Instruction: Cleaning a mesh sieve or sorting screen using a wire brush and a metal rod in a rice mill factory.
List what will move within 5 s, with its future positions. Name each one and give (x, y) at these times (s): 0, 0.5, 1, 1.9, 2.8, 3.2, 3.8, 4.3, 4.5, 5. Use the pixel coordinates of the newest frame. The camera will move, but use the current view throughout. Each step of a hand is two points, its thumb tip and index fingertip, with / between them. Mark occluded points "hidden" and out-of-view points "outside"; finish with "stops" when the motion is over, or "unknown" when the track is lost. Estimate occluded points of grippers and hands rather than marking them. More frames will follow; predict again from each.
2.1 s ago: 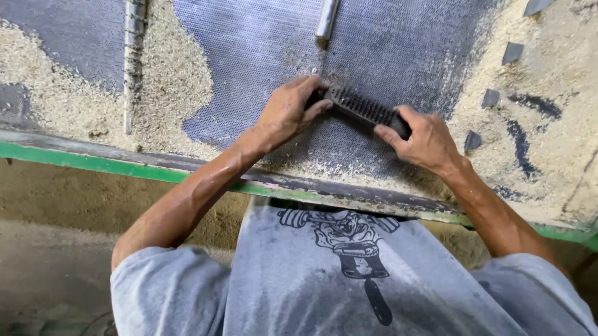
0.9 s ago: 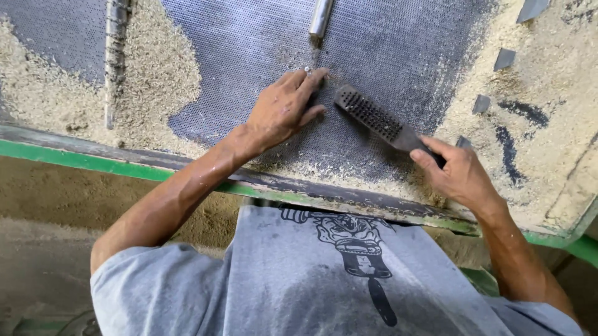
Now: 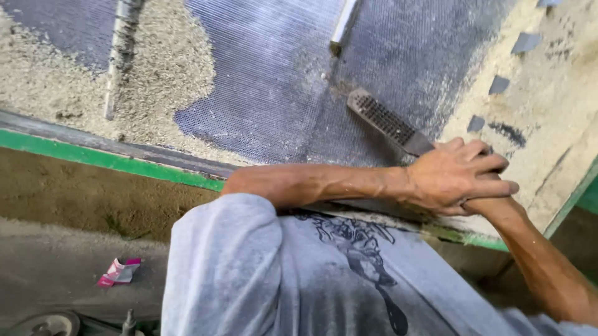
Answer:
wooden-handled wire brush: (400, 131) (405, 132) (392, 133) (374, 112) (346, 100) (357, 122) (357, 112) (347, 89) (351, 102) (363, 109)
left hand: (461, 199)/(505, 182) (485, 199)/(528, 176) (476, 204)/(515, 185) (453, 195)/(486, 181) (428, 198)/(455, 181) (432, 204)/(462, 179) (444, 186)/(470, 160) (435, 185)/(462, 155) (434, 184)/(461, 154) (428, 205)/(460, 187)
right hand: (420, 173)/(416, 147) (489, 193)/(513, 174) (465, 167)/(459, 138) (416, 171)/(407, 150) (401, 176)/(410, 154) (429, 183)/(439, 162) (411, 153)/(429, 139) (356, 154)/(354, 136) (350, 158)/(344, 144) (406, 198)/(399, 177)

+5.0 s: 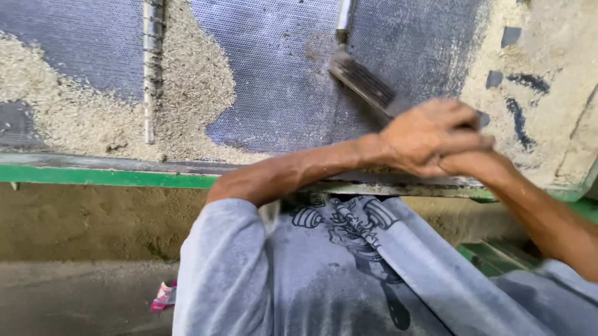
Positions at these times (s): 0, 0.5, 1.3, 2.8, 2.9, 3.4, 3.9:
wooden-handled wire brush: (377, 91) (379, 90) (374, 93) (377, 94) (385, 98) (380, 93) (406, 89)
left hand: (463, 168)/(493, 144) (453, 180)/(485, 157) (448, 184)/(477, 161) (485, 148)/(517, 115) (487, 154)/(517, 116) (488, 159)/(515, 126) (512, 153)/(544, 123)
right hand: (434, 171)/(422, 153) (418, 156)/(416, 156) (413, 173)/(422, 155) (453, 171)/(454, 166) (460, 173)/(466, 167) (500, 172)/(522, 145) (526, 166)/(545, 149)

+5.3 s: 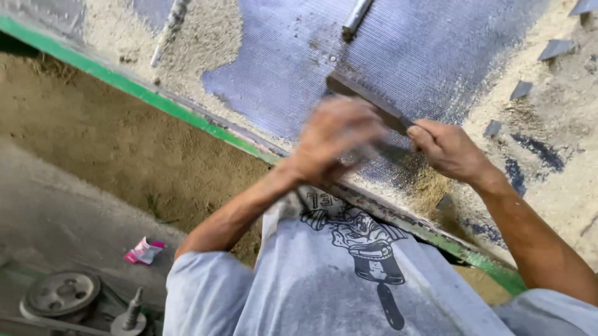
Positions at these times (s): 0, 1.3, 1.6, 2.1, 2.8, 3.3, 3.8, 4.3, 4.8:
wooden-handled wire brush: (381, 108) (370, 79) (362, 75) (338, 60) (333, 65) (334, 52) (359, 91) (357, 62) (384, 69)
left hand: (373, 147)/(378, 123) (442, 91)/(459, 50) (430, 90)/(449, 54) (395, 85)/(417, 53) (362, 91)/(399, 66) (370, 75)/(403, 45) (393, 117)/(427, 96) (409, 94)/(434, 53) (439, 88)/(454, 44)
right hand: (412, 132)/(416, 146) (418, 116)/(416, 118) (412, 111)/(407, 109) (381, 115)/(376, 117) (353, 126)/(352, 124) (354, 113)/(353, 123) (375, 135)/(371, 134) (385, 114)/(384, 113) (415, 98)/(418, 99)

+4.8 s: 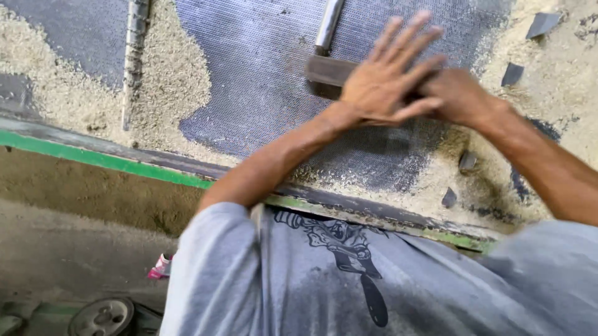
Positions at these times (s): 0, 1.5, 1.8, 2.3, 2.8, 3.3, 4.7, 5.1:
wooden-handled wire brush: (368, 79) (326, 112) (308, 61) (298, 33) (308, 19) (379, 0) outside (231, 39)
left hand: (432, 104)/(439, 48) (387, 148)/(399, 90) (362, 94)/(368, 32) (193, 148)/(178, 124) (191, 144)/(189, 136) (301, 38)/outside (141, 79)/(156, 71) (57, 93)/(73, 87)
right hand: (404, 99)/(408, 98) (362, 142)/(355, 141) (351, 99)/(348, 82) (309, 100)/(319, 59) (317, 84)/(326, 48) (363, 73)/(381, 39) (287, 2)/(289, 10) (253, 64)/(262, 75)

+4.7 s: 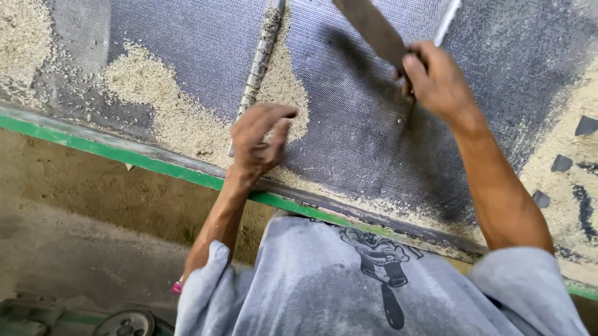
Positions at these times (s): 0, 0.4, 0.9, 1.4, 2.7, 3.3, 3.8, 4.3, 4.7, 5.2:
wooden-handled wire brush: (381, 35) (345, 86) (319, 125) (309, 142) (378, 124) (356, 91) (343, 94) (362, 86) (347, 129) (357, 122)
left hand: (289, 121)/(295, 113) (209, 128)/(217, 122) (205, 141)/(210, 137) (200, 142)/(207, 137) (328, 73)/(298, 45) (287, 164)/(262, 153) (264, 102)/(261, 91) (285, 84)/(287, 70) (275, 65)/(280, 53) (287, 63)/(291, 48)
right hand: (406, 61)/(400, 65) (365, 108)/(367, 116) (344, 134)/(349, 136) (338, 148)/(343, 153) (391, 166)/(389, 166) (365, 112)/(369, 117) (359, 121)/(362, 131) (366, 113)/(368, 122) (368, 158)/(373, 161) (376, 149)/(384, 147)

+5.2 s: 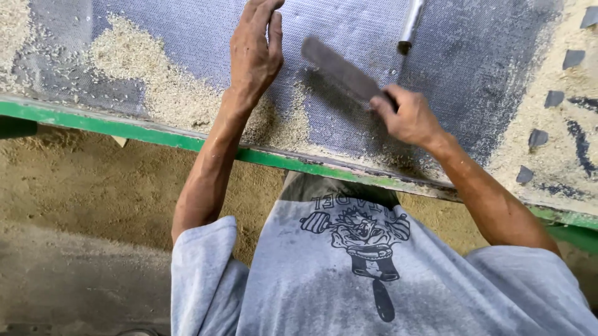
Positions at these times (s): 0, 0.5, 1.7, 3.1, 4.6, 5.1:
wooden-handled wire brush: (351, 78) hidden outside (330, 34) (312, 134) (541, 157)
left hand: (279, 18)/(281, 2) (313, 116)/(305, 90) (241, 115)/(243, 107) (303, 48)/(314, 23) (300, 136)/(288, 135) (503, 163)/(498, 163)

